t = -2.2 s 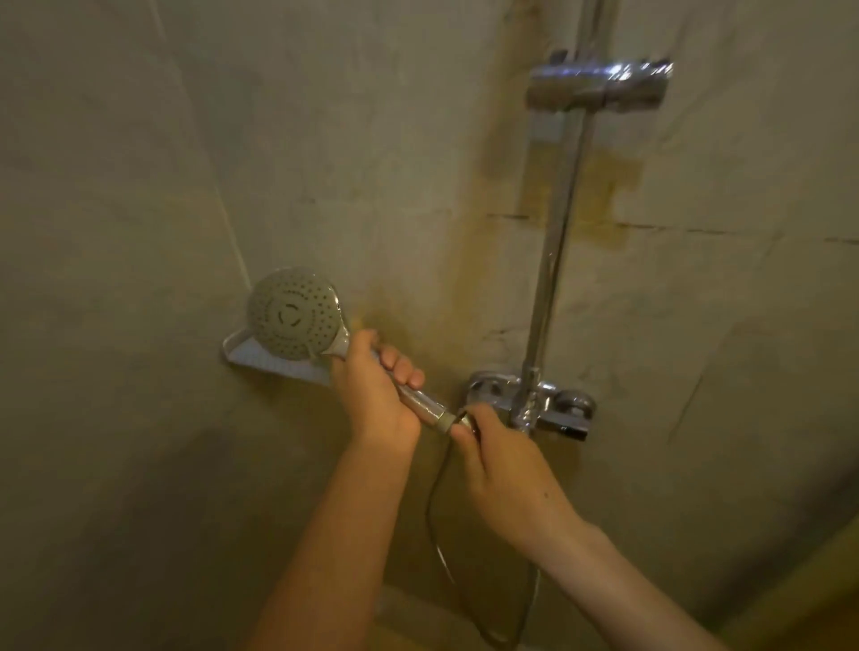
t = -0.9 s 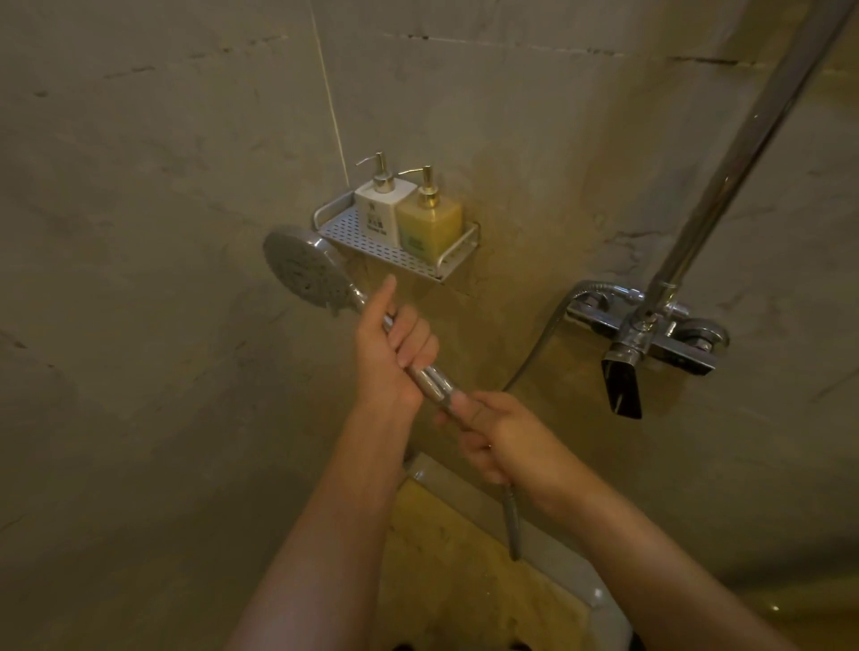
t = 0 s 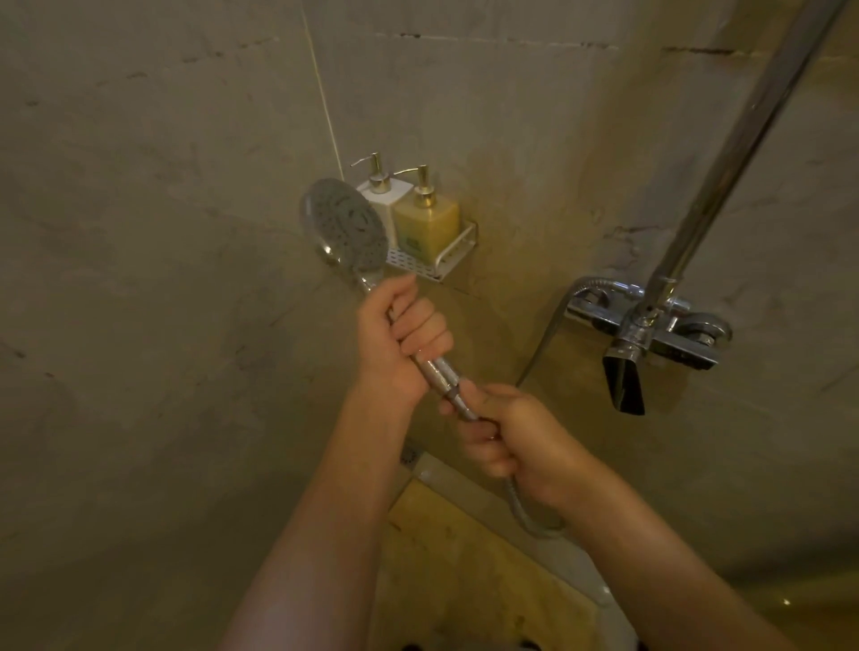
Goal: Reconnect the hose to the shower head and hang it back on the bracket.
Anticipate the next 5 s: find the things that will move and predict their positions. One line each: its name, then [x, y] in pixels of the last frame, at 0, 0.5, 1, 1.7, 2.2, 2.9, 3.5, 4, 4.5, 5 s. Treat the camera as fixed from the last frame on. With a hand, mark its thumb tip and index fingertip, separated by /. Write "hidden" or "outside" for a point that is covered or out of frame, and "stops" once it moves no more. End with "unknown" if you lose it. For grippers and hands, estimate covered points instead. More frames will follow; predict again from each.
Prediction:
chrome handheld shower head: [360, 255] [360, 282] [354, 260] [351, 305] [414, 238] [361, 249] [401, 280] [382, 230] [394, 275] [394, 237]
flexible metal shower hose: [534, 528] [492, 581] [521, 549] [518, 350] [479, 611] [524, 554] [532, 349] [490, 600] [533, 344] [525, 571]
left hand: [425, 279]/[401, 315] [429, 270]/[425, 286] [411, 277]/[384, 313] [429, 307]/[406, 331] [418, 238]/[459, 272] [443, 272]/[419, 304] [464, 281]/[454, 314] [455, 257]/[435, 291] [452, 278]/[448, 302] [466, 262]/[437, 296]
right hand: [458, 381]/[447, 410] [466, 391]/[475, 395] [456, 385]/[444, 417] [464, 393]/[467, 421] [473, 361]/[460, 398] [476, 363]/[466, 399] [493, 394]/[507, 401] [483, 366]/[470, 406] [487, 397]/[498, 400] [486, 382]/[488, 411]

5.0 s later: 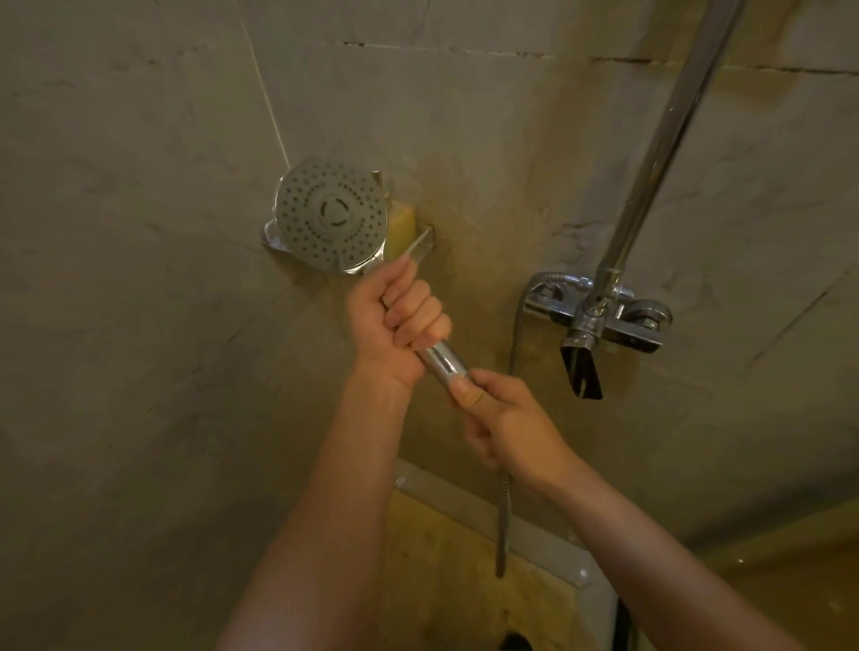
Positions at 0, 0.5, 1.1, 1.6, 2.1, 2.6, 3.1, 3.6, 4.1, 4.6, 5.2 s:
chrome handheld shower head: [352, 242] [388, 233] [343, 360] [320, 397] [327, 379] [310, 377] [291, 385] [285, 385] [198, 390] [195, 382] [194, 383]
flexible metal shower hose: [502, 557] [497, 548] [449, 541] [424, 541] [441, 522] [441, 518] [447, 521] [432, 497] [432, 503] [420, 495] [423, 505]
chrome faucet lever: [582, 372] [582, 372] [578, 371] [582, 370] [580, 363] [577, 360] stops
left hand: [425, 263]/[398, 298] [456, 268]/[428, 299] [365, 390]/[353, 404] [333, 409]/[337, 428] [335, 394]/[340, 408] [321, 390]/[325, 404] [301, 397]/[307, 412] [296, 395]/[300, 409] [215, 401]/[217, 412] [213, 392]/[213, 406] [231, 394]/[211, 407]
right hand: [453, 379]/[457, 406] [463, 378]/[461, 412] [588, 376]/[616, 366] [555, 367]/[570, 378] [553, 366]/[556, 378] [555, 370]/[554, 384] stops

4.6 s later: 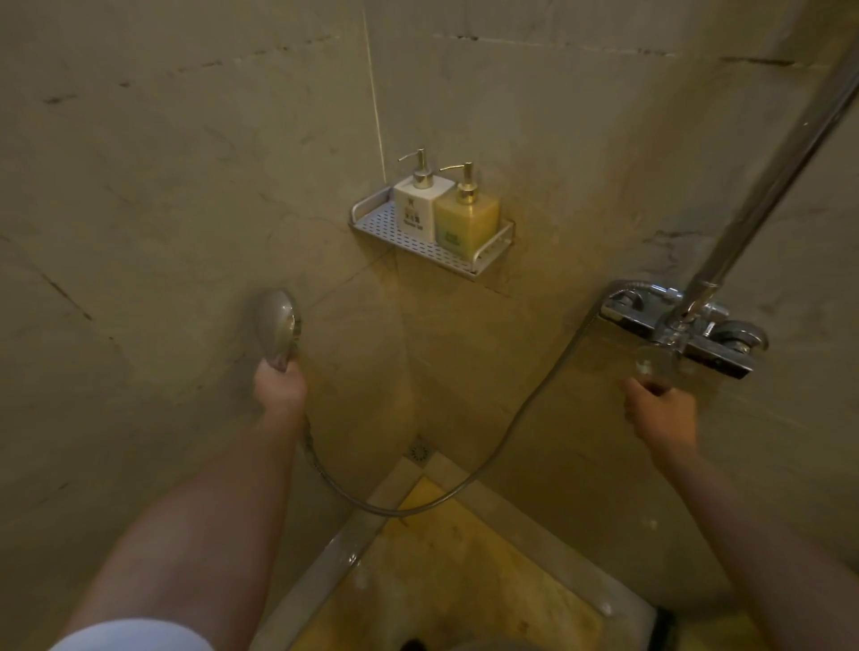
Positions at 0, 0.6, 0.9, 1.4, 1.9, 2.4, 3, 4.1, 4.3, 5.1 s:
chrome handheld shower head: [278, 342] [277, 343] [275, 344] [282, 339] [295, 342] [316, 346] [353, 344] [456, 319] [464, 319] [850, 231]
flexible metal shower hose: [467, 483] [469, 493] [473, 498] [473, 481] [478, 490] [483, 493] [487, 486] [512, 487] [516, 486] [665, 487]
left hand: [291, 354]/[289, 366] [307, 358]/[287, 367] [307, 373]/[290, 370] [310, 373]/[302, 362] [321, 378]/[314, 371] [341, 384]/[337, 384] [375, 382]/[373, 379] [462, 361]/[464, 351] [473, 362]/[472, 352] [833, 293]/[805, 296]
right hand: [626, 386]/[625, 399] [625, 385]/[623, 399] [626, 386]/[622, 397] [626, 384]/[622, 398] [627, 385]/[623, 395] [626, 387]/[622, 397] [627, 388]/[623, 398] [629, 387]/[631, 399] [630, 390]/[630, 399] [724, 368]/[749, 294]

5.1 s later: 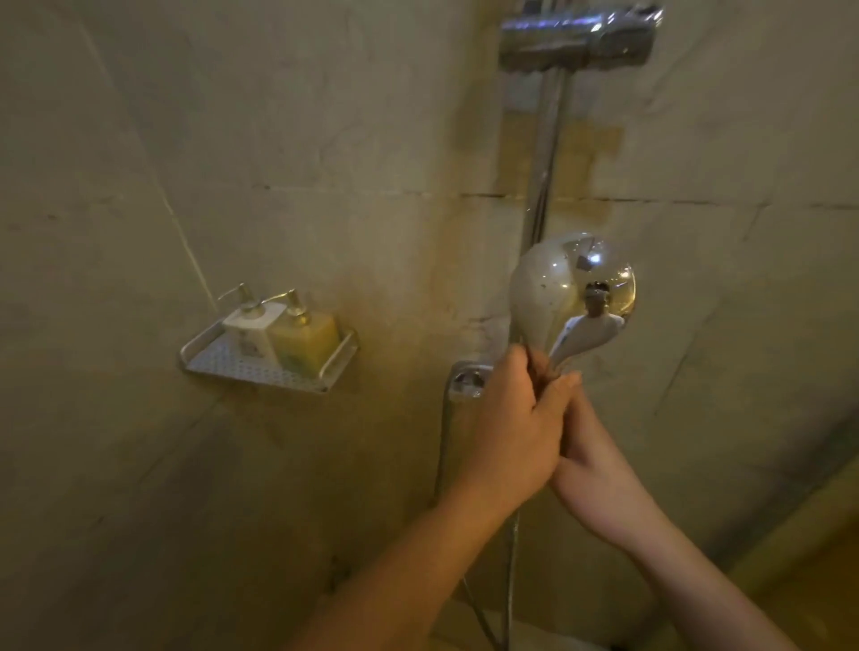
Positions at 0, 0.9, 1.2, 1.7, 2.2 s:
chrome handheld shower head: [564, 322] outside outside outside outside
flexible metal shower hose: [510, 591] [711, 329] [650, 279] [606, 277] [587, 292]
left hand: [570, 372]/[553, 380] [615, 145]/[626, 5] [606, 160]/[617, 9] [605, 171]/[613, 12] [599, 177]/[607, 20]
right hand: [528, 448]/[524, 379] outside outside outside outside

